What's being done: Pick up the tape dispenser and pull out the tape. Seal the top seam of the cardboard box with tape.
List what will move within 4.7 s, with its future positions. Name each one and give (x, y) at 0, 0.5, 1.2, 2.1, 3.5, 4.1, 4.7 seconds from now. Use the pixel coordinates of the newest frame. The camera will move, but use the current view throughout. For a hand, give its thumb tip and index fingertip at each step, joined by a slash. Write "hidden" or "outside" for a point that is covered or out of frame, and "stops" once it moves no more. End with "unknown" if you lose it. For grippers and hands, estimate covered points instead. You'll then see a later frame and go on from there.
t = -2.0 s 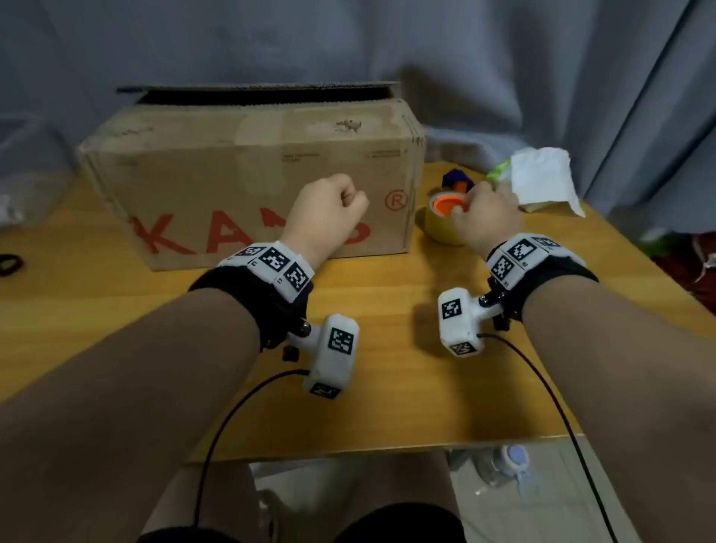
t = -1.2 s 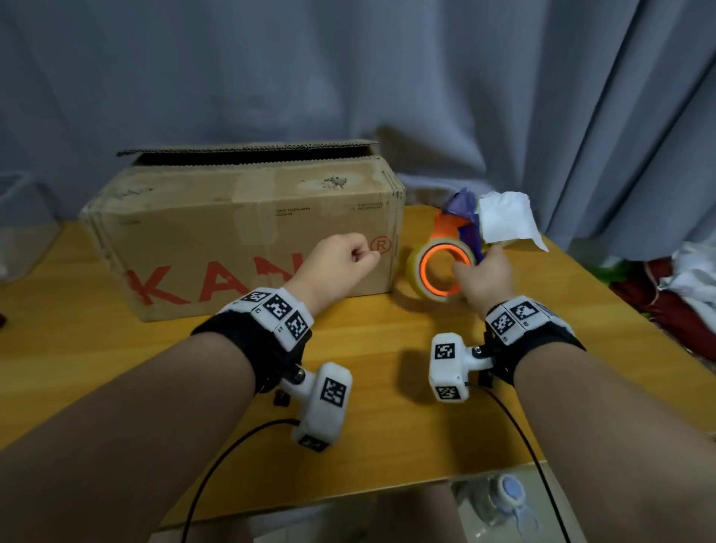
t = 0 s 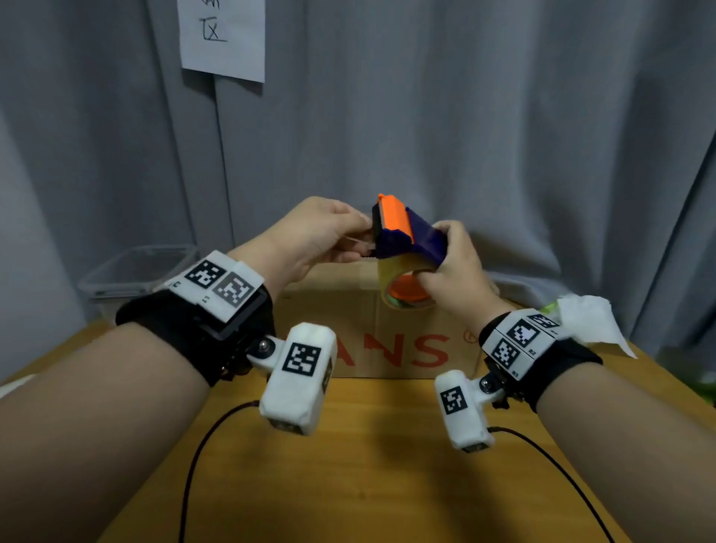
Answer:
orange and blue tape dispenser: (407, 251) (371, 248) (351, 203) (335, 226) (349, 253) (344, 256) (343, 256)
left hand: (370, 219)/(373, 225) (374, 174)/(367, 188) (304, 174)/(298, 186) (288, 251)/(269, 237) (280, 261)/(260, 284) (282, 271)/(256, 296) (289, 277)/(254, 302)
right hand: (417, 272)/(428, 232) (366, 257)/(391, 206) (357, 208)/(335, 143) (341, 223)/(314, 191) (350, 239)/(308, 224) stops

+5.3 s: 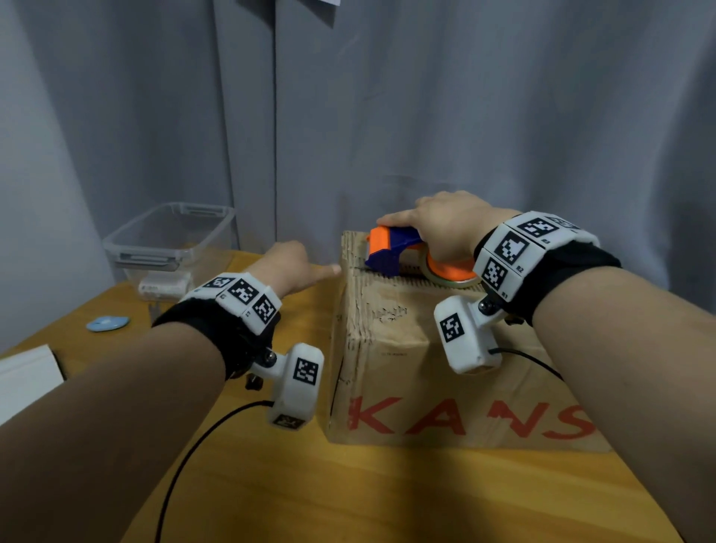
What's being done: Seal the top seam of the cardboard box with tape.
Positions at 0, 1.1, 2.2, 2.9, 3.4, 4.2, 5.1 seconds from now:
orange and blue tape dispenser: (420, 254) (427, 244) (460, 251) (451, 254) (471, 261) (553, 277) (560, 270)
cardboard box with red lettering: (464, 347) (473, 347) (473, 350) (473, 369) stops
left hand: (337, 262)/(296, 266) (387, 278)/(364, 242) (422, 294)/(362, 240) (409, 281)/(382, 248) (401, 281)/(372, 241) (413, 279)/(381, 260) (481, 307)/(456, 253)
right hand: (425, 233)/(372, 212) (430, 221)/(378, 197) (464, 235)/(422, 202) (452, 253)/(405, 216) (459, 241)/(413, 223) (542, 258)/(498, 231) (590, 245)/(534, 215)

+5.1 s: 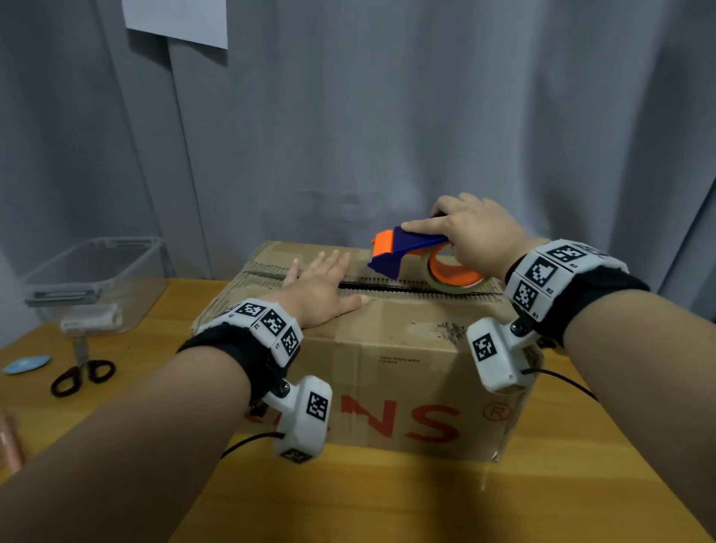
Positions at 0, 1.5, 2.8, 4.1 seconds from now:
orange and blue tape dispenser: (426, 256) (414, 258) (423, 256) (464, 266)
cardboard box with red lettering: (369, 349) (333, 344) (336, 335) (336, 333)
left hand: (367, 297)/(349, 253) (337, 304)/(321, 311) (373, 287)/(349, 262) (385, 280)/(365, 261)
right hand: (445, 233)/(400, 213) (423, 240)/(385, 216) (429, 238)/(391, 216) (460, 254)/(434, 230)

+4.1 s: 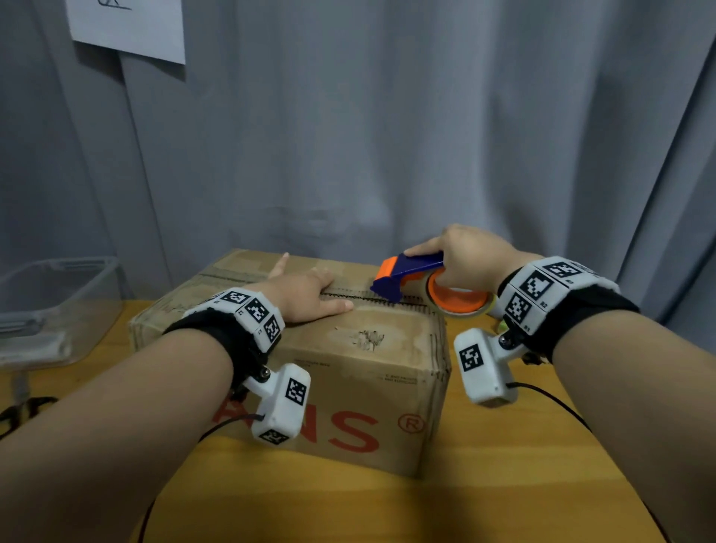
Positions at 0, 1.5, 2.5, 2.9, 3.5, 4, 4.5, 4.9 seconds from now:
orange and blue tape dispenser: (430, 281) (465, 303) (472, 291) (477, 300) (488, 303) (486, 306) (484, 291) (508, 293)
left hand: (353, 298)/(333, 278) (412, 312)/(396, 285) (417, 312)/(402, 285) (418, 312)/(402, 284) (420, 316)/(406, 283) (421, 295)/(427, 271) (427, 311)/(397, 299) (429, 317)/(393, 287)
right hand: (424, 269)/(399, 247) (472, 294)/(442, 261) (472, 290)/(429, 246) (483, 301)/(444, 253) (492, 309)/(458, 258) (469, 305)/(461, 257) (461, 294)/(440, 252) (476, 296)/(457, 253)

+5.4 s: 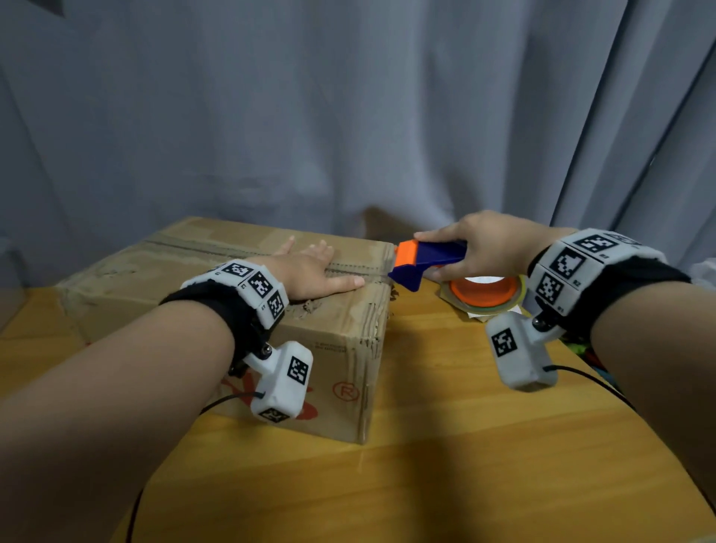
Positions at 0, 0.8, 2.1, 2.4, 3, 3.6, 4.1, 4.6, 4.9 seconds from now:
orange and blue tape dispenser: (456, 273) (397, 312) (432, 339) (448, 354) (425, 381) (418, 380) (403, 373) (448, 394) (444, 346)
cardboard box with red lettering: (237, 322) (203, 320) (217, 318) (218, 321) (219, 321) stops
left hand: (360, 279)/(332, 247) (328, 305)/(323, 259) (329, 304)/(326, 261) (332, 306)/(344, 271) (332, 307)/(339, 266) stops
right hand: (425, 271)/(410, 232) (365, 289)/(344, 242) (407, 307)/(392, 260) (422, 325)/(410, 273) (394, 345)/(382, 306) (387, 348)/(382, 331) (383, 346)/(389, 341) (423, 371)/(429, 363) (429, 302)/(434, 292)

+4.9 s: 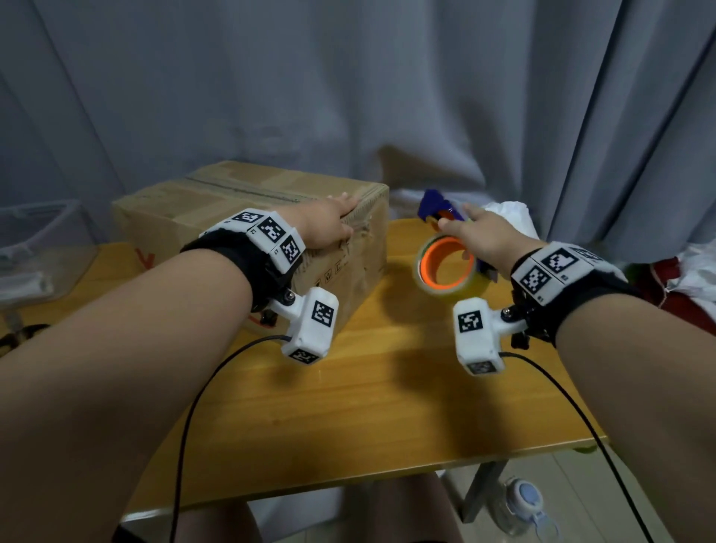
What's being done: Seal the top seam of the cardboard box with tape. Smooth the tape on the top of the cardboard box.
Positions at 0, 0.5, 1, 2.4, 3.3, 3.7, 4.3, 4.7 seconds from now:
orange and blue tape dispenser: (446, 246) (426, 301) (409, 291) stops
cardboard box with red lettering: (255, 246) (268, 249) (267, 252) (260, 250) (262, 251) (257, 255) (265, 254) (289, 244)
left hand: (351, 227)/(356, 191) (344, 235)/(353, 199) (344, 203)/(347, 205) (362, 232)/(359, 237) (276, 203)/(273, 188) (314, 204)/(317, 203) (275, 218)/(272, 197) (340, 229)/(321, 200)
right hand: (438, 219)/(445, 214) (428, 271)/(449, 282) (365, 215)/(365, 230) (375, 237)/(357, 199) (341, 202)/(361, 207) (341, 201)/(350, 203) (316, 203)/(326, 194) (332, 194)/(338, 195)

